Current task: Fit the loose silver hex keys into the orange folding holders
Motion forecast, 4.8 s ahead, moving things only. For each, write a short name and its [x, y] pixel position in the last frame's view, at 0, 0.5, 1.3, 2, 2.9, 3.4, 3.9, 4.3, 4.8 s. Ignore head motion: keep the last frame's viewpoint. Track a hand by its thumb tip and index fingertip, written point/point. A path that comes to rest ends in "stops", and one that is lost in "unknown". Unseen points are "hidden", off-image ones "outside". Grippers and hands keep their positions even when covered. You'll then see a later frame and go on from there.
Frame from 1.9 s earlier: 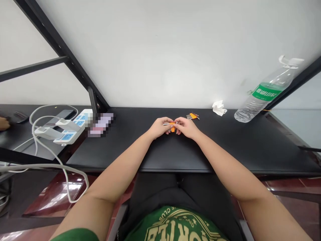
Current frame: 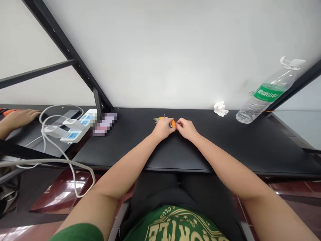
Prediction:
left hand: [175, 127]/[175, 121] [171, 129]/[170, 125] [172, 129]/[170, 123] [172, 129]/[171, 122] [172, 129]/[171, 123] [171, 129]/[171, 123] [172, 129]/[172, 122] [174, 130]/[175, 122] [180, 132]/[180, 125]
right hand: [177, 124]/[177, 127] [187, 122]/[186, 124] [188, 127]/[186, 128] [192, 122]/[188, 121] [194, 126]/[192, 127] [196, 125]/[192, 124] [182, 131]/[182, 130] [179, 129]/[179, 125] [178, 123]/[178, 124]

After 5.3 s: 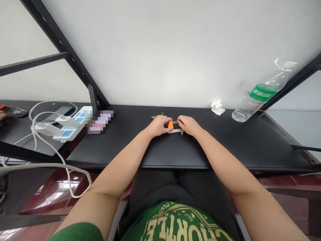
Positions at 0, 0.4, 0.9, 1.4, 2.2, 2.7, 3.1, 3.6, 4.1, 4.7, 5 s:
orange hex key holder: [171, 125] [166, 124] [166, 123] [166, 123] [166, 122] [166, 123] [166, 123] [167, 120] [168, 116] [169, 119] [171, 122]
large silver hex key: [175, 132] [175, 132] [175, 132] [175, 132] [175, 132] [175, 132] [175, 128] [179, 127] [176, 120] [176, 122] [174, 123]
left hand: [171, 130]/[174, 122] [168, 128]/[170, 122] [168, 128]/[169, 121] [168, 127]/[168, 121] [168, 127]/[169, 120] [168, 127]/[169, 120] [167, 127]/[169, 119] [169, 125]/[170, 115] [170, 123]/[170, 112] [172, 125]/[171, 114] [173, 128]/[175, 120]
right hand: [178, 121]/[178, 124] [181, 122]/[181, 125] [183, 123]/[184, 126] [187, 123]/[185, 125] [185, 126]/[183, 128] [181, 128]/[181, 129] [183, 129]/[181, 127] [186, 129]/[185, 129] [183, 121]/[182, 122] [181, 123]/[179, 124] [175, 126]/[174, 122]

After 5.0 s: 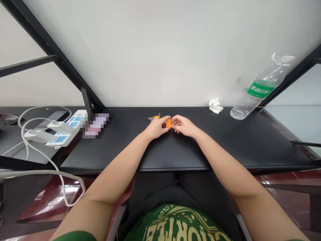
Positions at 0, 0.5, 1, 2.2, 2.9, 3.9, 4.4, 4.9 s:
silver hex key: hidden [177, 124] [173, 125] [172, 126] [171, 127] hidden hidden hidden
right hand: [172, 128]/[171, 124] [185, 126]/[183, 127] [180, 126]/[179, 127] [182, 123]/[179, 123] [184, 128]/[183, 129] [178, 124]/[175, 126] [179, 125]/[177, 124] [186, 122]/[184, 124]

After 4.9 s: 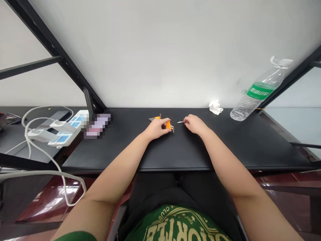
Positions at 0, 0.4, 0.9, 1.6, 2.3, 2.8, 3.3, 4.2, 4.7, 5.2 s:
silver hex key: [181, 123] [180, 122] [180, 127] [174, 124] hidden hidden hidden hidden hidden hidden
right hand: [186, 123]/[184, 124] [187, 123]/[184, 124] [185, 130]/[185, 130] [179, 123]/[176, 126] [173, 126]/[175, 125] [185, 120]/[184, 122] [185, 129]/[185, 129] [176, 126]/[172, 128] [186, 121]/[183, 122] [186, 123]/[183, 124]

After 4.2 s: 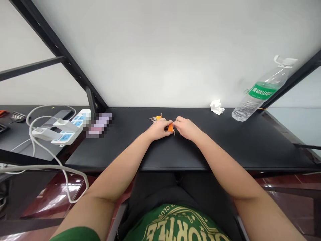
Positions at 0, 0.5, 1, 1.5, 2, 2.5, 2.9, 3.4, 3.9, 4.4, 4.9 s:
small silver hex key: hidden [182, 121] [182, 122] [181, 126] [175, 125] [175, 125] [175, 125] hidden hidden hidden hidden
thin silver hex key: hidden [182, 119] [182, 119] [182, 119] [182, 119] [182, 119] [182, 119] [182, 119] [182, 119] [182, 124] [175, 123]
right hand: [177, 126]/[173, 127] [187, 121]/[184, 122] [187, 123]/[184, 124] [182, 128]/[182, 128] [180, 128]/[179, 128] [178, 125]/[176, 128] [179, 125]/[177, 128] [178, 126]/[175, 126] [186, 121]/[183, 119] [185, 129]/[185, 128] [180, 125]/[178, 127]

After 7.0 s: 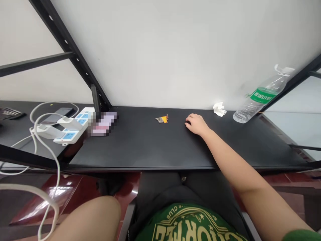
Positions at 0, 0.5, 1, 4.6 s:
orange hex key holder: [164, 119] [164, 119] [171, 123] [175, 126]
right hand: [187, 123]/[186, 122] [168, 116]/[168, 114] [174, 123]/[175, 122] [187, 129]/[186, 122]

